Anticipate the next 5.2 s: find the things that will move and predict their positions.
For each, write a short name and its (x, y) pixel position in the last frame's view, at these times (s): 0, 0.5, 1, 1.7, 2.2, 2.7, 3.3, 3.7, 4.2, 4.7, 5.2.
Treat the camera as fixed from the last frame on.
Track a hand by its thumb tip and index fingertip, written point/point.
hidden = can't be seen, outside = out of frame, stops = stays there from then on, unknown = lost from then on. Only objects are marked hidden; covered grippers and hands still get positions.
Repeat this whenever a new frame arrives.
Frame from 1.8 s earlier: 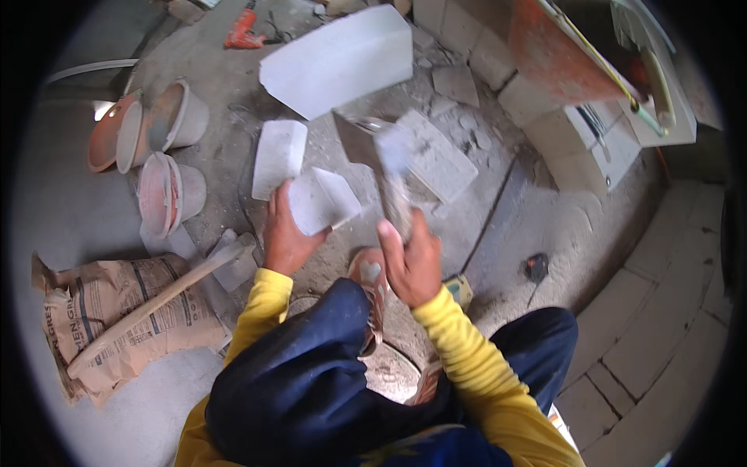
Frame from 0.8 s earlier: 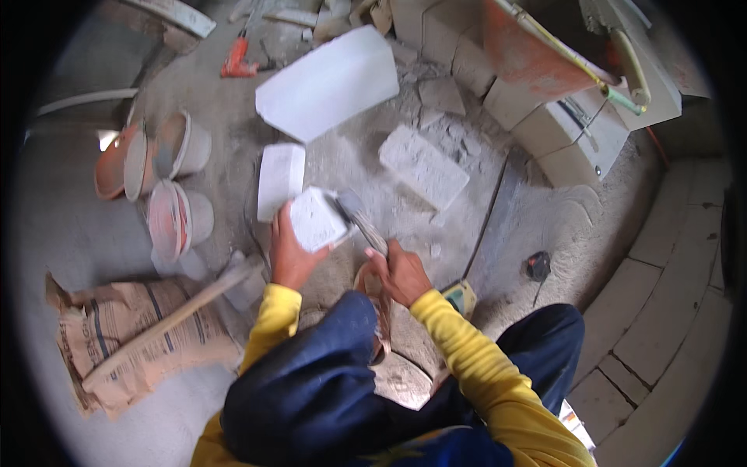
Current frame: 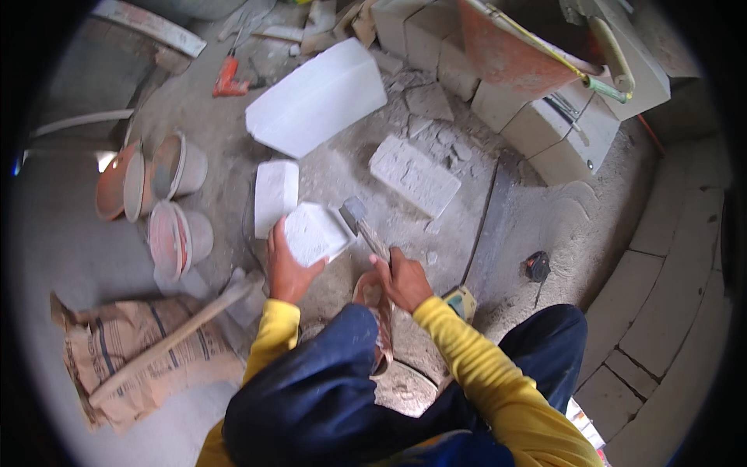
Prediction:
hatchet with wooden handle: (363, 226) (368, 219) (388, 229) (354, 243) (356, 239) (396, 236) (381, 262) (523, 221) (492, 241) stops
thick white concrete block piece: (317, 232) (318, 235) (320, 258) (326, 263) (331, 262) (330, 259) (320, 248) (308, 224) (321, 247) (333, 234) (345, 219)
thin chipped white block piece: (414, 176) (414, 176) (414, 176) (414, 176) (414, 176) (414, 176) (414, 176) (414, 176) (409, 173) (452, 205) (398, 201)
left hand: (321, 256)/(285, 213) (322, 261)/(284, 219) (346, 287)/(300, 249) (350, 294)/(316, 255) (354, 294)/(308, 257) (345, 293)/(304, 249) (335, 276)/(294, 228) (327, 245)/(279, 206) (297, 238)/(303, 233) (306, 220)/(322, 219) (332, 196)/(317, 180)
right hand: (372, 254)/(389, 253) (375, 271)/(390, 269) (408, 267)/(419, 270) (387, 268)/(396, 263) (375, 267)/(392, 258) (405, 267)/(411, 267) (396, 283)/(411, 282) (523, 247)/(540, 231) (427, 209)/(433, 156) (481, 213)/(471, 202) (424, 211)/(424, 196)

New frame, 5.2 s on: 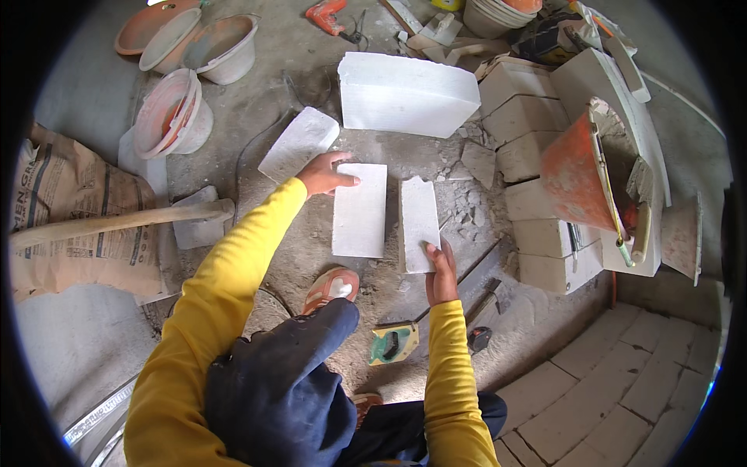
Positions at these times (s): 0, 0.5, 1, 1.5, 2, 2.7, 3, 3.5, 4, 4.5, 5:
thin chipped white block piece: (419, 225) (404, 219) (398, 223) stops
black and red tape measure: (480, 339) (480, 339) (480, 339) (480, 339) (480, 339) (480, 339) (480, 335) (405, 286) (429, 236) (472, 223) (473, 224)
left hand: (360, 182)/(349, 157) (360, 217)/(342, 183) (353, 220)/(339, 188) (352, 222)/(339, 188) (344, 220)/(329, 191) (336, 205)/(329, 196) (328, 218)/(326, 203) (396, 282)/(389, 279) (346, 201)/(346, 207) (343, 185)/(335, 187) (341, 185)/(334, 187)
right hand: (433, 247)/(431, 232) (410, 230)/(410, 227) (400, 235)/(405, 231) (400, 233)/(407, 238) (398, 234)/(404, 239) (479, 332)/(495, 324) (470, 342)/(491, 329) (388, 295)/(402, 275) (419, 248)/(423, 221) (465, 234)/(464, 211) (464, 233)/(465, 212)

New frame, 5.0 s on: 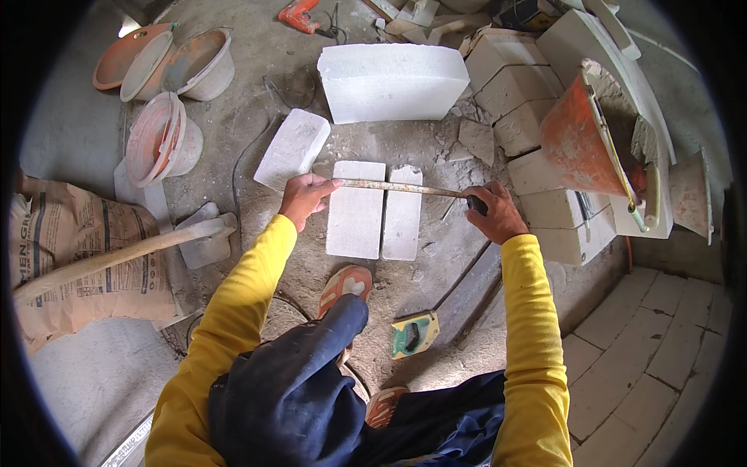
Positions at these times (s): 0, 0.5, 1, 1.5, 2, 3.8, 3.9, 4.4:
hatchet with wooden handle: (486, 299) (486, 299) (486, 299) (486, 299) (486, 299) (366, 228) (389, 231) (387, 216)
thick white concrete block piece: (356, 209) (356, 209) (356, 209) (356, 209) (356, 209) (332, 198) (328, 205) (333, 193)
black and red tape measure: (477, 204) (475, 206) (474, 209) (473, 209) (506, 266) (516, 316) stops
left hand: (339, 183)/(332, 186) (339, 184)/(333, 187) (338, 184)/(333, 187) (337, 183)/(332, 186) (335, 171)/(324, 162) (326, 228)/(313, 163) stops
right hand: (471, 214)/(469, 192) (468, 215)/(467, 194) (466, 220)/(464, 197) (465, 219)/(465, 196) (501, 267)/(506, 256) (364, 263)/(379, 255) (375, 260)/(388, 251) (376, 249)/(390, 246)

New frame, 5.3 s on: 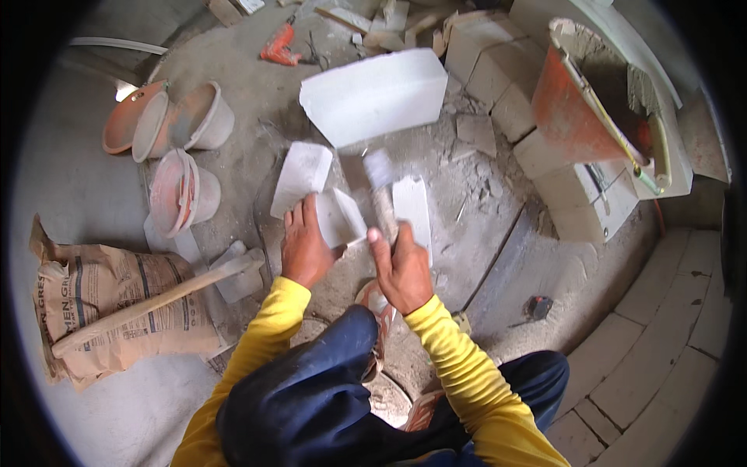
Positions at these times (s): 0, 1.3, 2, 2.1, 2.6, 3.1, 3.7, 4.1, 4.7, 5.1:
hatchet with wooden handle: (382, 194) (367, 200) (370, 197) (377, 205) (401, 196) (389, 207) (395, 193) (379, 230) (416, 210) (415, 218)
thick white concrete block piece: (338, 218) (339, 216) (342, 216) (340, 220) (338, 216) (345, 218) (343, 216) (342, 216) (346, 234) (349, 245)
left hand: (339, 244)/(314, 191) (341, 240)/(316, 188) (341, 243)/(316, 189) (339, 245)/(315, 193) (336, 244)/(311, 191) (339, 244)/(314, 192) (341, 244)/(315, 187) (338, 247)/(317, 190) (340, 266)/(320, 213) (345, 265)/(326, 218)
right hand: (373, 232)/(392, 229) (370, 222)/(385, 228) (372, 220)/(388, 228) (377, 230)/(393, 236) (388, 239)/(402, 242) (380, 239)/(394, 241) (388, 235)/(403, 230) (388, 273)/(399, 272) (400, 277)/(405, 277) (401, 264)/(407, 264)

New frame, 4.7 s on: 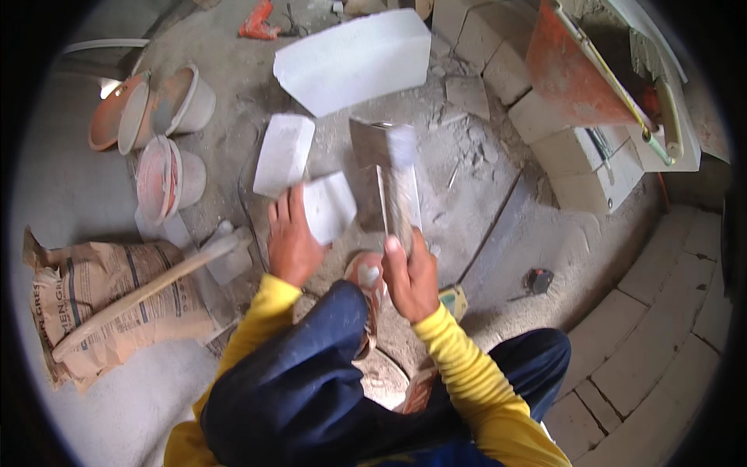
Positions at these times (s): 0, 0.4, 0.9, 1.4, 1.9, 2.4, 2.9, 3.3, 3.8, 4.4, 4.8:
hatchet with wooden handle: (397, 177) (397, 186) (398, 187) (364, 201) (391, 199) (405, 204) (364, 213) (361, 203) (393, 159) (363, 215) (377, 215)
thick white concrete block piece: (327, 208) (330, 219) (333, 220) (332, 224) (337, 228) (332, 221) (326, 227) (329, 234) stops
left hand: (325, 242)/(299, 188) (329, 240)/(304, 192) (333, 246)/(309, 206) (348, 249)/(313, 213) (342, 244)/(308, 211) (341, 246)/(310, 208) (344, 249)/(312, 217) (351, 254)/(317, 228) (345, 254)/(325, 235) (353, 255)/(321, 235) (355, 252)/(316, 231)
right hand: (382, 250)/(390, 250) (384, 237)/(392, 236) (379, 245)/(385, 244) (372, 244)/(383, 250) (382, 249)/(389, 252) (388, 252)/(395, 249) (383, 250)/(391, 252) (382, 234)/(390, 244) (393, 224)/(391, 240) (380, 243)/(388, 256) (386, 252)/(393, 263)

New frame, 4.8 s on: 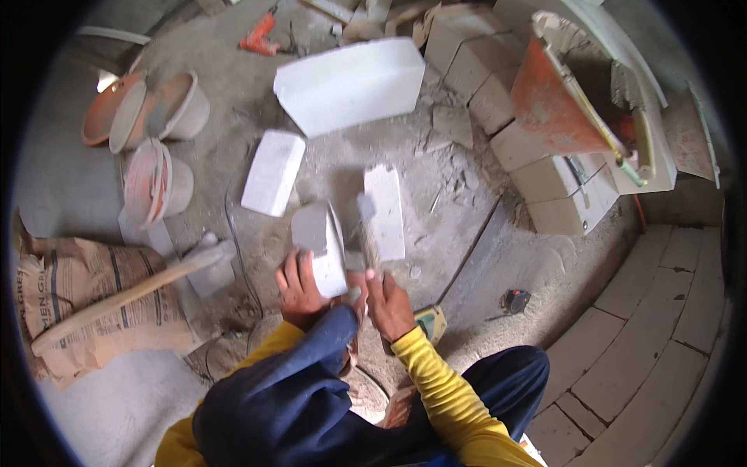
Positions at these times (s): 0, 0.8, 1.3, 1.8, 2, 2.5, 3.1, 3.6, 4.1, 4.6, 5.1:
hatchet with wooden handle: (369, 233) (386, 227) (355, 241) (399, 228) (399, 264) stops
thick white concrete block piece: (320, 249) (322, 238) (322, 245) (317, 207) (317, 207) (310, 216) (304, 213) (306, 211) (305, 212) (308, 200) (332, 222)
thin chipped white block piece: (386, 212) (386, 212) (386, 212) (386, 212) (386, 212) (401, 220) (400, 228) (357, 192) (337, 197) (342, 186) (377, 206)
left hand: (340, 270)/(306, 248) (338, 275)/(304, 241) (333, 271)/(305, 232) (320, 236)/(298, 177) (320, 242)/(298, 176) (314, 243)/(292, 185) (313, 244)/(288, 183) (312, 244)/(291, 180) (310, 241)/(291, 180) (311, 223)/(291, 163) (331, 197)/(329, 163)
right hand: (371, 271)/(376, 282) (372, 284)/(376, 289) (366, 277)/(372, 281) (448, 242)/(469, 236) (431, 237)/(456, 223) (424, 240)/(427, 219) (433, 232)/(424, 224) (358, 217)/(387, 152) (367, 225)/(337, 161) (370, 217)/(344, 145) (368, 182)/(385, 140)

